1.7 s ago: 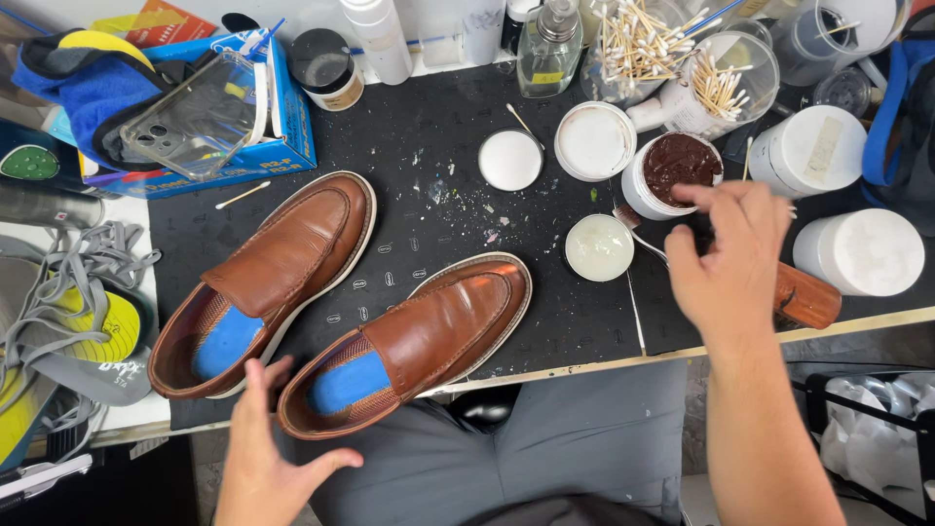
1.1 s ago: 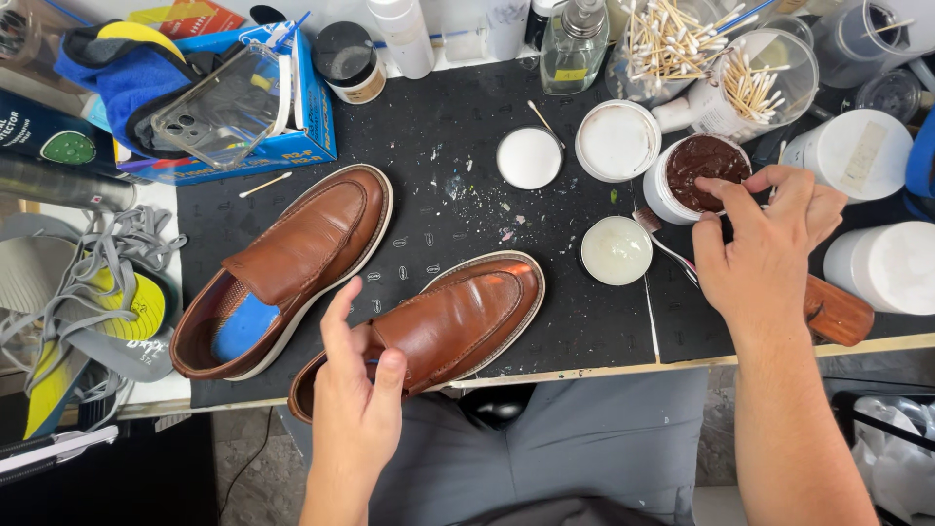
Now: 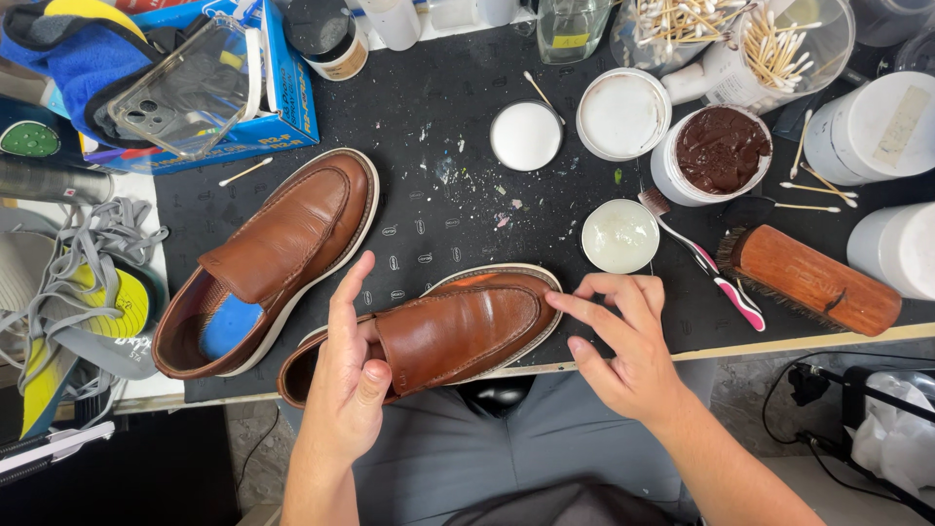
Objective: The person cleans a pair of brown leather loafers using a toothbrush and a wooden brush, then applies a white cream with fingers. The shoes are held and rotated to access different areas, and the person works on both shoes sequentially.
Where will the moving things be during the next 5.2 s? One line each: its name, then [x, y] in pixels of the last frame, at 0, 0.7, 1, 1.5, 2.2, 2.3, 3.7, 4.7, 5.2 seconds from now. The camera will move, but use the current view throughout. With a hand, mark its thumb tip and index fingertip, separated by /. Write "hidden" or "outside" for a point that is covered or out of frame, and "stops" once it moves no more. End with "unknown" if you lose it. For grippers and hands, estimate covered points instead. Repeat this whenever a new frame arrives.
left hand: [370, 373]/[360, 260] [390, 394]/[355, 258] [393, 400]/[351, 256] [395, 409]/[348, 258] [410, 420]/[334, 265] [416, 440]/[344, 266] [436, 450]/[370, 264] [437, 439]/[375, 258] [449, 436]/[384, 254]
right hand: [574, 342]/[555, 298] [563, 342]/[548, 300] [553, 353]/[549, 311] [547, 360]/[550, 318] [569, 345]/[550, 299] [576, 355]/[556, 309] [539, 357]/[539, 292] [520, 360]/[547, 282] [518, 394]/[547, 322]

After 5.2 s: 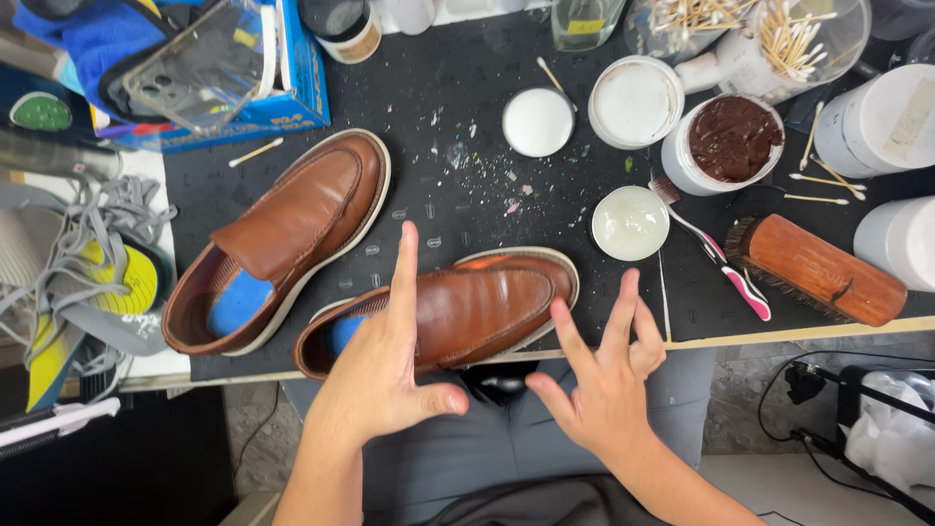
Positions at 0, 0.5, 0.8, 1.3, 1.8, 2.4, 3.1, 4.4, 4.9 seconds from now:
left hand: [460, 410]/[395, 229] [458, 406]/[395, 222] [459, 409]/[395, 224] [432, 400]/[393, 223] [440, 404]/[397, 224] [439, 406]/[402, 221] [422, 389]/[397, 224] [535, 445]/[466, 358] [531, 447]/[466, 344]
right hand: [525, 375]/[557, 304] [514, 379]/[561, 305] [513, 379]/[561, 300] [533, 339]/[556, 243] [527, 376]/[544, 312] [507, 408]/[534, 333] [521, 373]/[540, 318] [576, 320]/[601, 245] [503, 331]/[525, 264]

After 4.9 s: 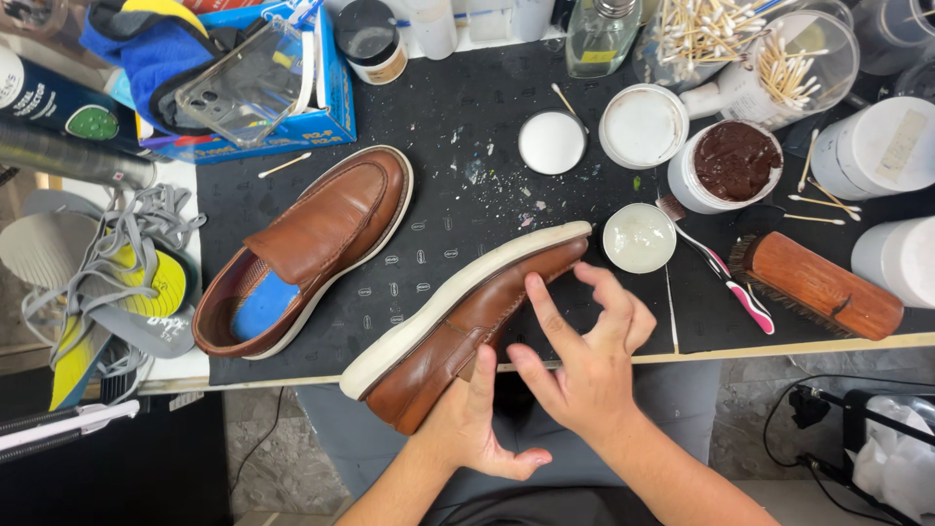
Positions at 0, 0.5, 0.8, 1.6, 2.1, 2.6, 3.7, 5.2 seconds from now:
brown leather loafer: [457, 329] [456, 319] [453, 315] [471, 316] [499, 339] [499, 338] [493, 341] [489, 342]
left hand: [543, 457]/[483, 352] [537, 454]/[471, 337] [529, 455]/[442, 325] [442, 461]/[389, 284] [485, 459]/[442, 284] [502, 455]/[444, 282] [497, 450]/[442, 283] [508, 450]/[486, 269]
right hand: [519, 340]/[540, 277] [539, 319]/[562, 261] [549, 306]/[569, 249] [621, 327]/[628, 283] [633, 391]/[624, 341] [643, 399]/[627, 337] [622, 399]/[599, 331] [613, 443]/[595, 338]

